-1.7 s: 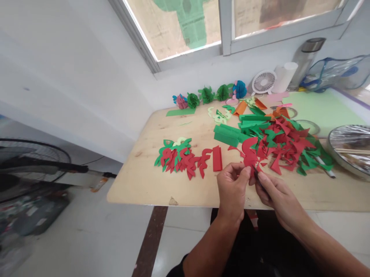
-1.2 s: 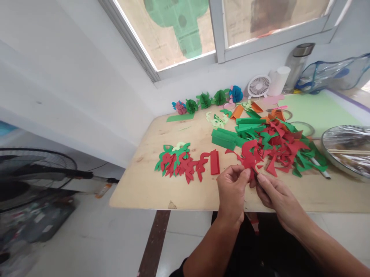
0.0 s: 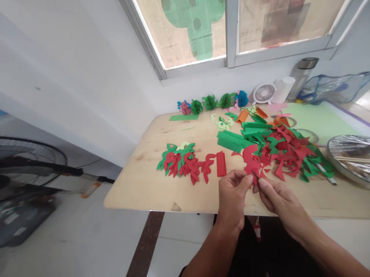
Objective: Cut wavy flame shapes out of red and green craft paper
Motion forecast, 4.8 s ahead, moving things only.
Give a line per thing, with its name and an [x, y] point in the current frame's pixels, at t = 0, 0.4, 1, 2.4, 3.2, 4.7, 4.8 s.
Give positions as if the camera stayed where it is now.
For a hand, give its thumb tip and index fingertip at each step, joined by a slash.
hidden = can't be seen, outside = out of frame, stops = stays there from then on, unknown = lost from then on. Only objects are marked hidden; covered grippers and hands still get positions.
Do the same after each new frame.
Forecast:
small dark scissors: [257, 179] [261, 178] [261, 177] [286, 176] [273, 177] [272, 187] [266, 189]
red paper flame cutout: [251, 162] [256, 162] [255, 160] [256, 163] [206, 165] hidden hidden
folded red paper strip: [221, 164] [221, 164] [221, 164] [221, 164] [221, 164] [253, 181] [248, 185]
left hand: [254, 175]/[251, 179] [257, 171]/[254, 176] [256, 169]/[253, 175] [253, 168]/[251, 172] [224, 175]/[222, 171] [257, 194]/[254, 193] [254, 196]/[248, 201]
right hand: [258, 179]/[257, 195] [262, 178]/[260, 195] [261, 176]/[260, 193] [273, 178]/[273, 183] [265, 177]/[261, 174] [259, 191]/[264, 198] [253, 194]/[256, 201]

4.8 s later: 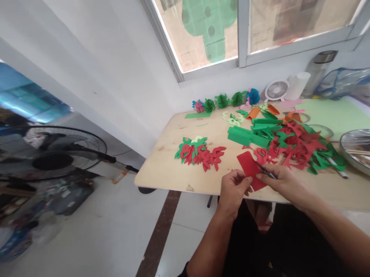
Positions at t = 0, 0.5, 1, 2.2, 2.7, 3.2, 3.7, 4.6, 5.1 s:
small dark scissors: [267, 172] [280, 164] [280, 175] [274, 171] [274, 165] [274, 163] [274, 164] [273, 166] [272, 168]
folded red paper strip: [251, 169] [252, 162] [256, 147] [254, 147] [255, 148] [256, 148] [256, 150] [255, 152] [254, 154]
left hand: [255, 176]/[250, 180] [263, 170]/[259, 175] [267, 152]/[263, 158] [268, 152]/[266, 162] [270, 152]/[269, 162] [270, 154]/[268, 158] [273, 154]/[271, 157] [273, 158]/[271, 158] [270, 157]/[269, 160]
right hand: [254, 175]/[258, 181] [267, 168]/[273, 175] [278, 165]/[276, 181] [273, 160]/[274, 177] [274, 159]/[276, 179] [276, 161]/[277, 180] [275, 162]/[277, 180] [275, 162]/[278, 182] [274, 165]/[271, 180]

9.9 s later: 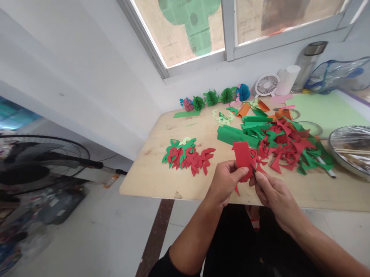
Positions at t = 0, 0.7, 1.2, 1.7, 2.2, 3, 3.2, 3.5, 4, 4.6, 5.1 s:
folded red paper strip: [243, 159] [247, 160] [249, 161] [248, 162] [248, 163] [250, 169] [251, 170] [253, 171] [253, 170] [259, 170] [258, 170]
left hand: [251, 169]/[252, 168] [252, 168]/[251, 171] [253, 169]/[250, 172] [251, 168]/[248, 173] [250, 167]/[247, 169] [254, 171]/[251, 175] [257, 172]/[252, 179] [257, 173]/[255, 176] [256, 171]/[255, 173] [261, 171]/[258, 173] [260, 170]/[258, 174]
right hand: [256, 172]/[252, 187] [255, 173]/[252, 188] [255, 173]/[253, 188] [254, 173]/[252, 188] [254, 173]/[253, 189] [260, 173]/[264, 190] [259, 173]/[260, 191] [262, 173]/[265, 193] [263, 174]/[268, 196] [262, 174]/[261, 190] [261, 175]/[264, 191]

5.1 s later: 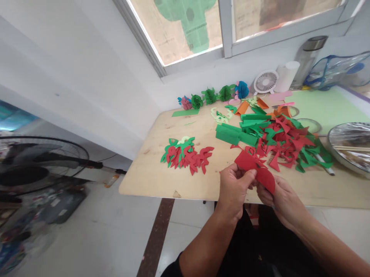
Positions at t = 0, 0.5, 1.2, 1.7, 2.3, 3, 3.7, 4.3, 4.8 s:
small dark scissors: hidden hidden hidden hidden [248, 174] [256, 172] [251, 172] [252, 176] [254, 176]
folded red paper strip: [255, 168] [252, 170] [255, 172] [248, 174] [240, 173] [251, 173] [245, 175] stops
left hand: [258, 169]/[255, 173] [255, 172]/[253, 173] [257, 170]/[256, 172] [249, 170]/[252, 167] [244, 168]/[244, 168] [255, 167]/[253, 168] [249, 168]/[248, 168] [249, 168]/[246, 171] [251, 169]/[248, 172]
right hand: [259, 173]/[262, 190] [255, 177]/[266, 197] [258, 178]/[264, 195] [256, 176]/[258, 194] [249, 173]/[258, 196] [258, 171]/[261, 190] [252, 172]/[257, 191] [252, 172]/[260, 194] [254, 173]/[262, 195]

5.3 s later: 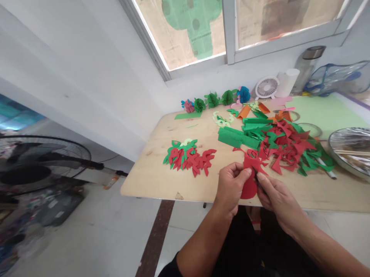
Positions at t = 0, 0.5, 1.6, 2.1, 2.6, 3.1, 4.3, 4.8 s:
small dark scissors: [256, 176] [256, 177] [257, 178] [257, 178] [257, 178] [256, 176] [254, 175] [252, 170]
folded red paper strip: [250, 176] [250, 177] [252, 180] [250, 181] [251, 184] [250, 185] [247, 186] [239, 182]
right hand: [257, 174]/[265, 195] [257, 174]/[264, 194] [258, 174]/[265, 193] [257, 175]/[263, 193] [256, 174]/[263, 191] [257, 174]/[265, 193] [254, 170]/[264, 191] [253, 169]/[254, 185]

